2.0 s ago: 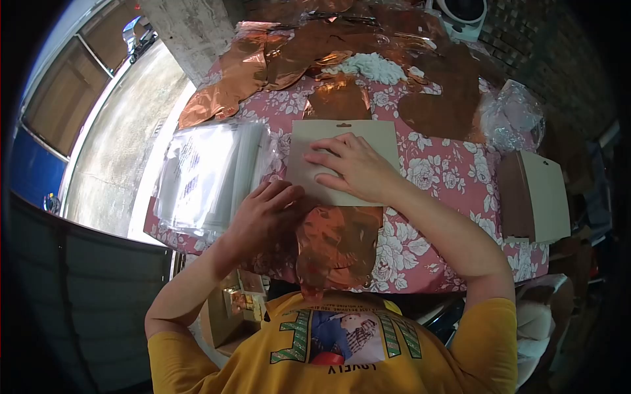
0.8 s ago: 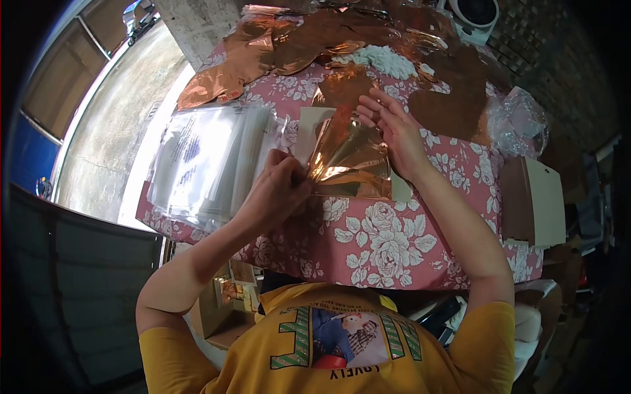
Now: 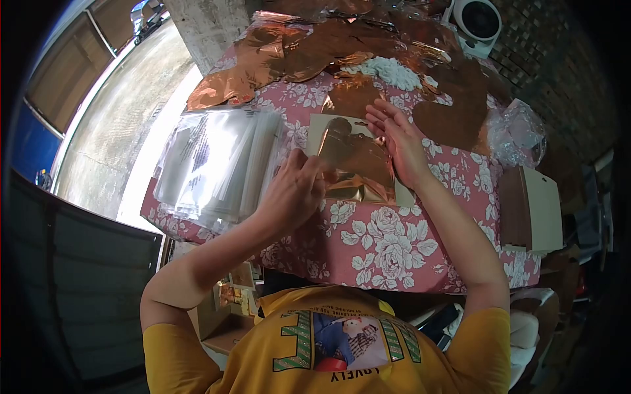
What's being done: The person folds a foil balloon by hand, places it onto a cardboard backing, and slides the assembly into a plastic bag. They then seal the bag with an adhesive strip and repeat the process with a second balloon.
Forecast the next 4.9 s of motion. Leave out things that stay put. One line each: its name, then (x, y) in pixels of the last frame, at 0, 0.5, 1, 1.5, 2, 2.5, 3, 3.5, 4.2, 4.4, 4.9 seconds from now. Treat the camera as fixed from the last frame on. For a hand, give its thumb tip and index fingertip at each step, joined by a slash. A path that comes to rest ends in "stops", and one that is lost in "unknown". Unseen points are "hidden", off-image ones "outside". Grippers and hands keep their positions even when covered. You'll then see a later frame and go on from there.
copper foil balloon: (355, 161) (355, 163) (351, 162) (349, 155) (347, 154) (354, 158) (351, 156) (351, 153) (350, 114) stops
beige cardboard backing card: (360, 160) (360, 160) (360, 160) (360, 160) (360, 160) (360, 160) (364, 155) (415, 100) (349, 184) (351, 180) (350, 179)
left hand: (319, 183)/(323, 163) (319, 175)/(318, 146) (321, 176)/(320, 140) (313, 166)/(313, 141) (337, 244)/(329, 189) (336, 244)/(330, 192) (336, 244)/(329, 192) (336, 244)/(326, 192) (336, 247)/(334, 216) (338, 245)/(334, 204) (338, 244)/(331, 200)
right hand: (387, 116)/(376, 101) (386, 116)/(375, 102) (381, 136)/(376, 102) (358, 237)/(345, 186) (357, 240)/(344, 186) (399, 195)/(409, 154) (405, 149)/(408, 138) (458, 123)/(457, 121) (337, 194)/(339, 158) stops

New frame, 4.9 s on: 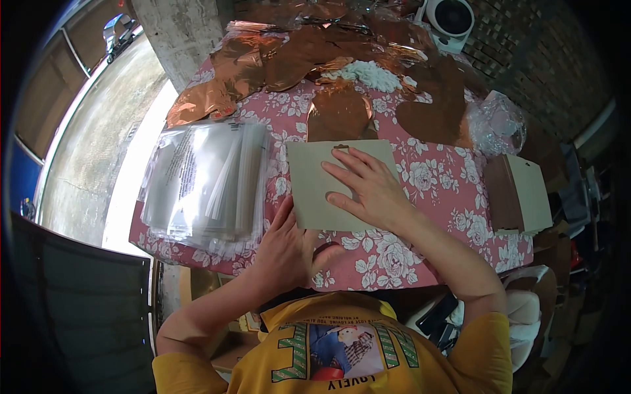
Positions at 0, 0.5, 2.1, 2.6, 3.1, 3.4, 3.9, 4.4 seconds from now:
copper foil balloon: (341, 117) (341, 117) (359, 119) (360, 172) (360, 174) (358, 170) (349, 109) (348, 109)
beige cardboard backing card: (343, 184) hidden (344, 187) (333, 206) (332, 207) (332, 200) (344, 189) (343, 189)
left hand: (340, 251)/(327, 208) (298, 248)/(297, 226) (328, 140)/(335, 129) (304, 165)/(322, 153) (323, 156)/(330, 145) (301, 161)/(325, 128) (317, 135)/(317, 129) (318, 137)/(319, 130)

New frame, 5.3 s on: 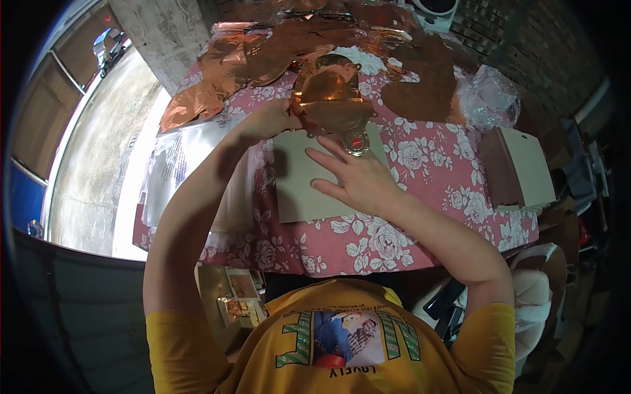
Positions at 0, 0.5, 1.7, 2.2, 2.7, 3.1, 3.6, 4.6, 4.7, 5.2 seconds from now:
copper foil balloon: (331, 100) (330, 98) (346, 160) (342, 158) (343, 162) (330, 164) (332, 164) (344, 162) stops
beige cardboard backing card: (330, 172) (332, 172) (327, 189) (320, 192) (324, 190) (324, 190) (324, 190) (334, 192) (364, 190) (439, 208)
left hand: (304, 125)/(311, 121) (303, 123)/(307, 120) (309, 184)/(334, 148) (316, 143)/(317, 136) (312, 156)/(320, 139) (304, 141)/(310, 129) (318, 168)/(303, 129) (320, 172)/(315, 131) (319, 174)/(315, 132) (322, 170)/(321, 133)
right hand: (317, 185)/(313, 152) (318, 185)/(314, 151) (355, 147)/(327, 152) (349, 147)/(327, 147) (390, 178)/(387, 175) (343, 167)/(349, 128) (343, 167)/(350, 128) (384, 181)/(385, 156) (402, 189)/(399, 165) (478, 239)/(492, 211)

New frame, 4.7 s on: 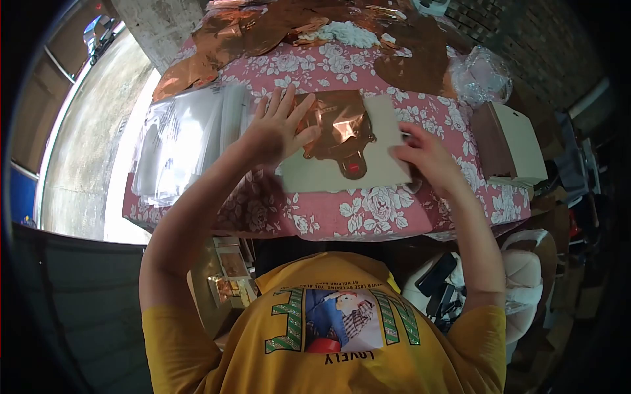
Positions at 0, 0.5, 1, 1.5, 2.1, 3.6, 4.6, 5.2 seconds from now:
copper foil balloon: (337, 125) (337, 125) (339, 129) (331, 134) (330, 130) (328, 133) (332, 111) (333, 110)
beige cardboard backing card: (357, 150) (432, 173) (416, 155) (410, 148) (410, 148) (410, 148) (413, 144) (421, 139)
left hand: (312, 137)/(308, 97) (314, 133)/(314, 98) (310, 134)/(311, 114) (310, 174)/(319, 128) (311, 167)/(320, 135) (297, 141)/(289, 115) (303, 138)/(310, 116) (304, 141)/(309, 117)
right hand: (394, 151)/(392, 130) (472, 206)/(485, 180) (402, 156)/(389, 123) (368, 155)/(352, 130) (349, 184)/(346, 152) (363, 144)/(350, 119) (394, 215)/(407, 158) (464, 199)/(447, 156)

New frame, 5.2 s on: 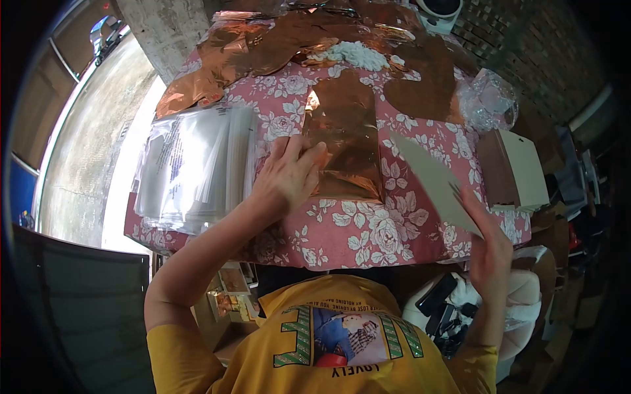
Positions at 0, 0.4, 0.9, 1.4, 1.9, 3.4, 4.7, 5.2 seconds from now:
copper foil balloon: (343, 140) (340, 101) (341, 100) (338, 100) (339, 99) (347, 98) (351, 96) (343, 103)
beige cardboard backing card: (436, 185) (351, 167) stops
left hand: (313, 172)/(319, 146) (302, 173)/(310, 155) (297, 176)/(301, 168) (297, 183)/(303, 167) (297, 182)/(302, 164) (330, 98)/(322, 102) (320, 119)/(327, 103) (323, 119)/(325, 79)
right hand: (470, 235)/(458, 197) (359, 214)/(346, 178) (337, 179)/(331, 147) (330, 199)/(325, 146) (325, 189)/(320, 141) (323, 182)/(321, 143) stops

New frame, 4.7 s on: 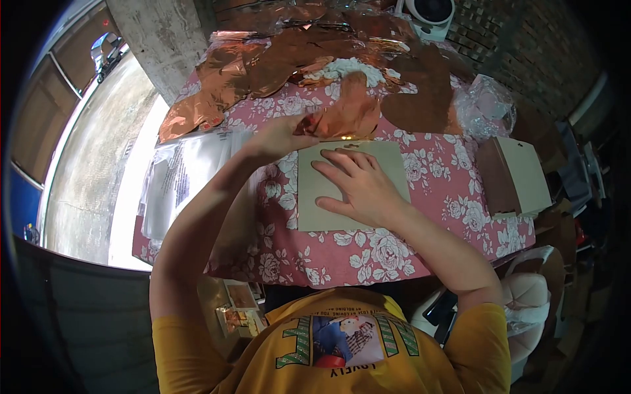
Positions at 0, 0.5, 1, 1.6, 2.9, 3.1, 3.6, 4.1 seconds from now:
copper foil balloon: (347, 116) (339, 125) (338, 116) (339, 117) (340, 122) (340, 122) (341, 161) (338, 156)
beige cardboard backing card: (352, 185) (353, 186) (356, 184) (356, 184) (356, 185) (370, 187) (433, 179) (436, 188)
left hand: (318, 141)/(324, 124) (320, 141)/(321, 100) (319, 94)/(312, 85) (308, 111)/(312, 110) (282, 164)/(288, 146) (283, 189)/(295, 165) (303, 192)/(304, 155) (305, 161)/(302, 150)
right hand: (322, 202)/(320, 164) (323, 203)/(319, 163) (322, 203)/(322, 164) (322, 204)/(321, 164) (337, 232)/(328, 179) (372, 235)/(362, 194) (416, 209)/(425, 188) unknown

